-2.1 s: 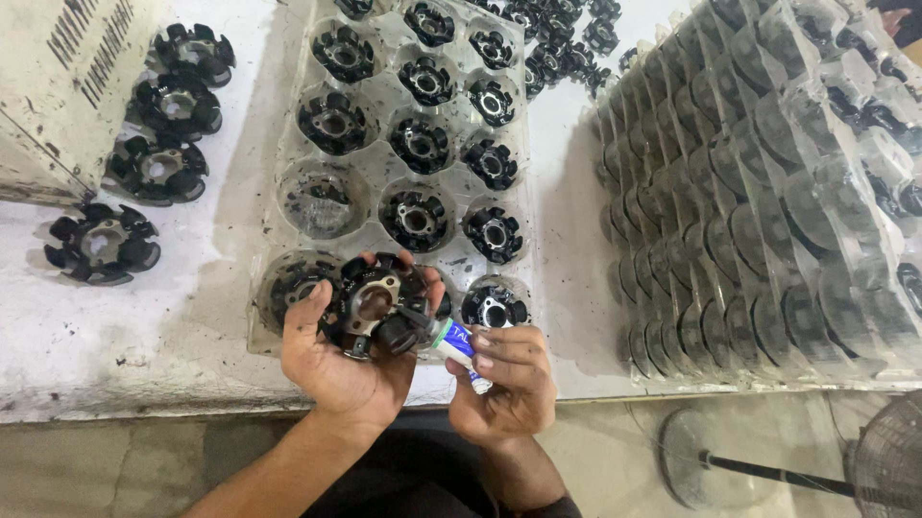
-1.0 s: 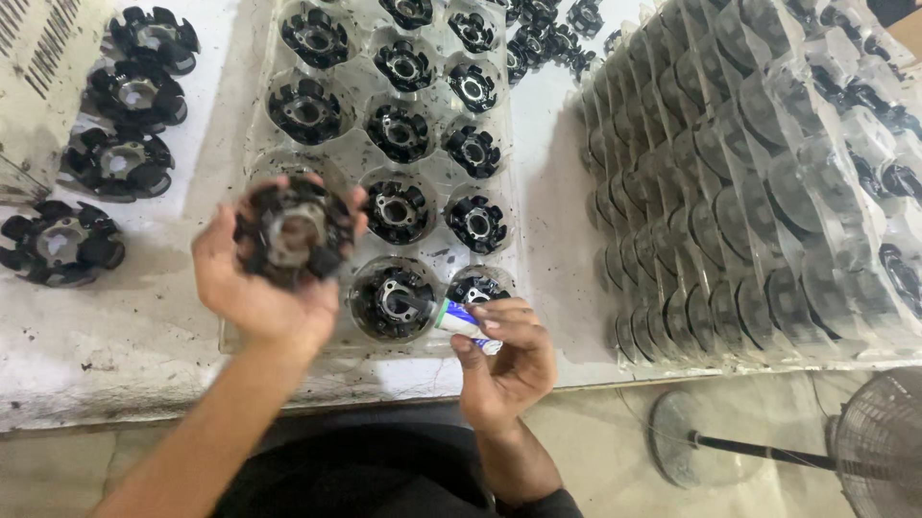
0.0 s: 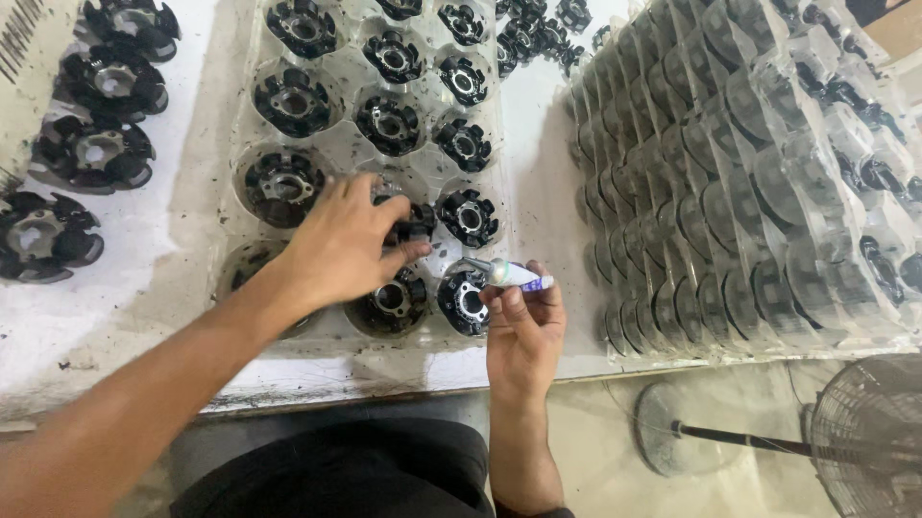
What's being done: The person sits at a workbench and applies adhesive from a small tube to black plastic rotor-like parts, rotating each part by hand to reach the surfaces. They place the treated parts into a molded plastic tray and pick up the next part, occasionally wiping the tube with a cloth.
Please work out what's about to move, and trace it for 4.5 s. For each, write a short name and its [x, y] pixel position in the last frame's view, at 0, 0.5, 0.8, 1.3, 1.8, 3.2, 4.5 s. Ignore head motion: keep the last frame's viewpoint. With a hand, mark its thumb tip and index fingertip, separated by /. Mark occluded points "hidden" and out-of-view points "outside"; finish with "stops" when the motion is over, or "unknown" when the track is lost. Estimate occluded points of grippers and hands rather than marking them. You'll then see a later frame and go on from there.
small white and blue adhesive tube: [514, 276] [456, 325] [449, 354] [442, 355] [441, 353] [443, 351] [512, 304]
black rotor-like part with metal hub: [399, 220] [324, 258] [344, 296] [350, 306] [341, 297] [350, 303] [391, 201]
black rotor-like part with metal hub: [390, 298] [390, 298] [390, 298] [390, 298] [390, 298] [390, 298] [408, 336]
left hand: [425, 250]/[397, 214] [278, 290]/[326, 199] [336, 308]/[369, 261] [349, 313]/[377, 268] [333, 303]/[365, 263] [291, 280]/[340, 258] [394, 371]/[383, 342]
right hand: [515, 292]/[530, 264] [457, 332]/[477, 317] [448, 357]/[473, 360] [451, 361]/[468, 360] [448, 359]/[467, 358] [439, 355]/[465, 359] [518, 320]/[522, 294]

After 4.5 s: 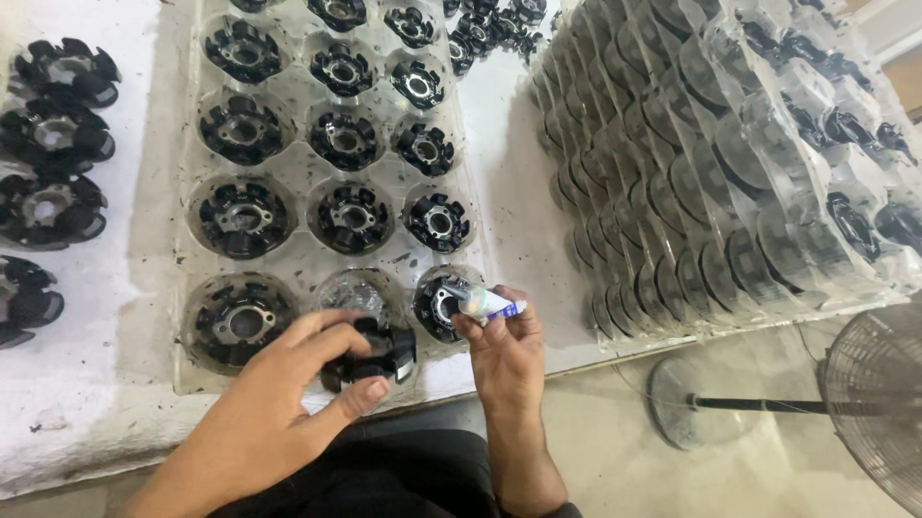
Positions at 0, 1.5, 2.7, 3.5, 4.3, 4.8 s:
small white and blue adhesive tube: [490, 304] [438, 373] [443, 366] [488, 342] [541, 340] [444, 364]
black rotor-like part with metal hub: [369, 355] [312, 346] [331, 332] [367, 319] [370, 307] [370, 307]
black rotor-like part with metal hub: [447, 307] [447, 307] [447, 307] [447, 307] [449, 316] [325, 303]
left hand: [371, 389]/[360, 360] [354, 357]/[357, 291] [280, 321]/[326, 281] [361, 305]/[386, 276] [458, 358]/[439, 323] [315, 314]/[339, 251]
right hand: [497, 319]/[499, 293] [435, 371]/[463, 378] [437, 371]/[465, 376] [488, 353]/[512, 346] [543, 356]/[578, 355] [446, 370]/[487, 372]

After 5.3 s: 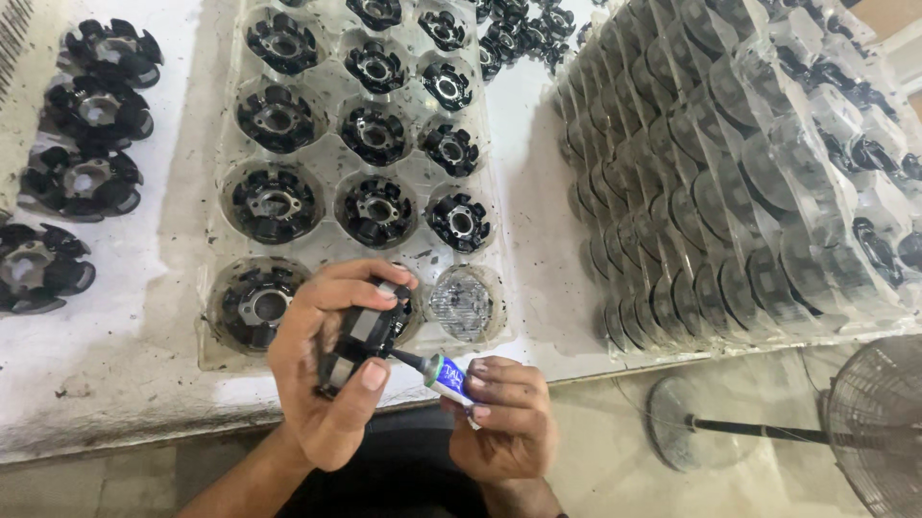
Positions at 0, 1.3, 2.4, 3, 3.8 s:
small white and blue adhesive tube: [451, 380] [455, 368] [576, 380] [585, 364] [532, 329]
black rotor-like part with metal hub: [360, 340] [355, 324] [420, 269] [470, 305] [470, 305]
black rotor-like part with metal hub: [460, 220] [460, 220] [460, 220] [463, 221] [439, 349]
left hand: [380, 361]/[382, 297] [301, 317]/[342, 274] [396, 231]/[423, 227] [471, 240]/[458, 221] [472, 395]/[414, 310]
right hand: [445, 390]/[485, 409] [448, 378]/[489, 398] [564, 391]/[600, 404] [594, 381]/[619, 377] [526, 346]/[554, 331]

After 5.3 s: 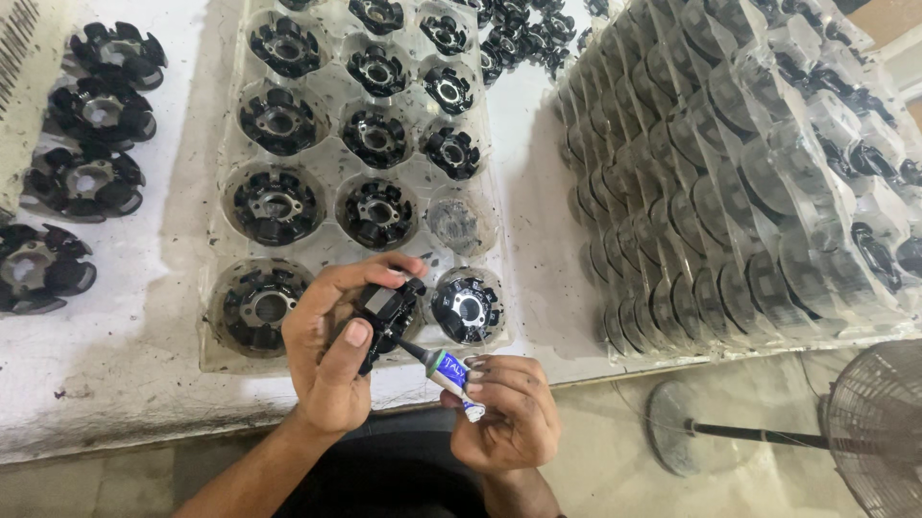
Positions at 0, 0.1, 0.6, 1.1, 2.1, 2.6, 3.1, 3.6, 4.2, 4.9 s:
small white and blue adhesive tube: [452, 376] [452, 375] [456, 361] [454, 366] [547, 353] [559, 306] [483, 298] [428, 316] [404, 379] [402, 390]
black rotor-like part with metal hub: [383, 318] [383, 316] [358, 313] [361, 318] [437, 206] [456, 219] stops
black rotor-like part with metal hub: [278, 121] [278, 121] [278, 121] [278, 121] [278, 121] [278, 121] [304, 146] [264, 264] [295, 339] [294, 351]
left hand: [364, 325]/[391, 278] [363, 324]/[389, 277] [302, 311]/[340, 264] [310, 304]/[353, 273] [416, 167]/[433, 170] [385, 132]/[366, 126] [324, 154]/[299, 145] [250, 304]/[245, 208] [307, 366]/[315, 303] [298, 374]/[310, 312]
right hand: [451, 376]/[479, 383] [450, 377]/[480, 384] [454, 369]/[482, 373] [447, 369]/[478, 378] [547, 372]/[569, 364] [576, 320]/[575, 302] [487, 311]/[494, 290] [440, 333]/[437, 307] [400, 385]/[423, 385] [407, 394]/[421, 396]

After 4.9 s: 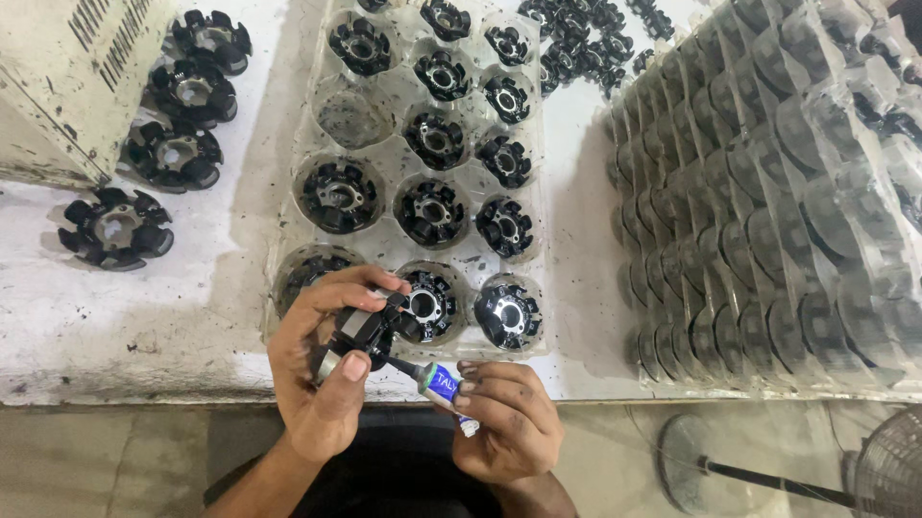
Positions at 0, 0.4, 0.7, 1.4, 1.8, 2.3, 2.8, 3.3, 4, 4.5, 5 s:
small white and blue adhesive tube: [445, 386] [453, 386] [455, 375] [454, 373] [497, 343] [531, 338] [541, 339] [498, 314] [487, 381] stops
black rotor-like part with metal hub: [357, 335] [349, 330] [366, 331] [368, 326] [347, 183] [355, 119] stops
black rotor-like part with metal hub: [360, 46] [360, 46] [360, 46] [360, 46] [360, 46] [356, 49] [383, 52] [397, 235] [421, 332] [422, 329] [412, 327]
left hand: [362, 357]/[374, 300] [297, 339]/[333, 280] [311, 322]/[356, 274] [319, 310]/[362, 280] [296, 152]/[338, 149] [340, 79]/[331, 74] [408, 63]/[375, 55] [345, 224]/[393, 181] [417, 342]/[443, 298] [413, 338]/[437, 296] [362, 324]/[405, 280]
right hand: [448, 390]/[464, 394] [443, 394]/[476, 396] [445, 378]/[478, 383] [449, 380]/[474, 382] [491, 355]/[518, 346] [523, 348]/[548, 339] [545, 349]/[554, 331] [512, 321]/[508, 307] [475, 384]/[507, 389] stops

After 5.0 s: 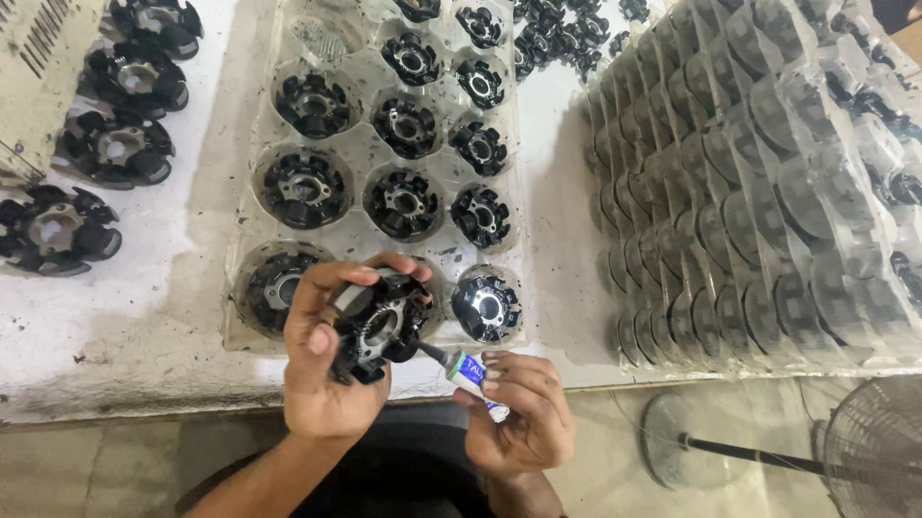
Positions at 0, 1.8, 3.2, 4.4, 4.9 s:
small white and blue adhesive tube: [470, 374] [498, 370] [484, 335] [462, 302] [463, 307]
black rotor-like part with metal hub: [379, 327] [306, 6] [339, 25] stops
black rotor-like part with metal hub: [405, 125] [405, 125] [362, 225] [405, 244] [394, 246]
left hand: [324, 325]/[372, 276] outside [310, 234]/[354, 174] [384, 238]/[413, 200] [372, 235]/[399, 202]
right hand: [459, 378]/[490, 383] [485, 376]/[512, 375] [469, 342]/[498, 341] [453, 308]/[479, 312] [452, 310]/[480, 315]

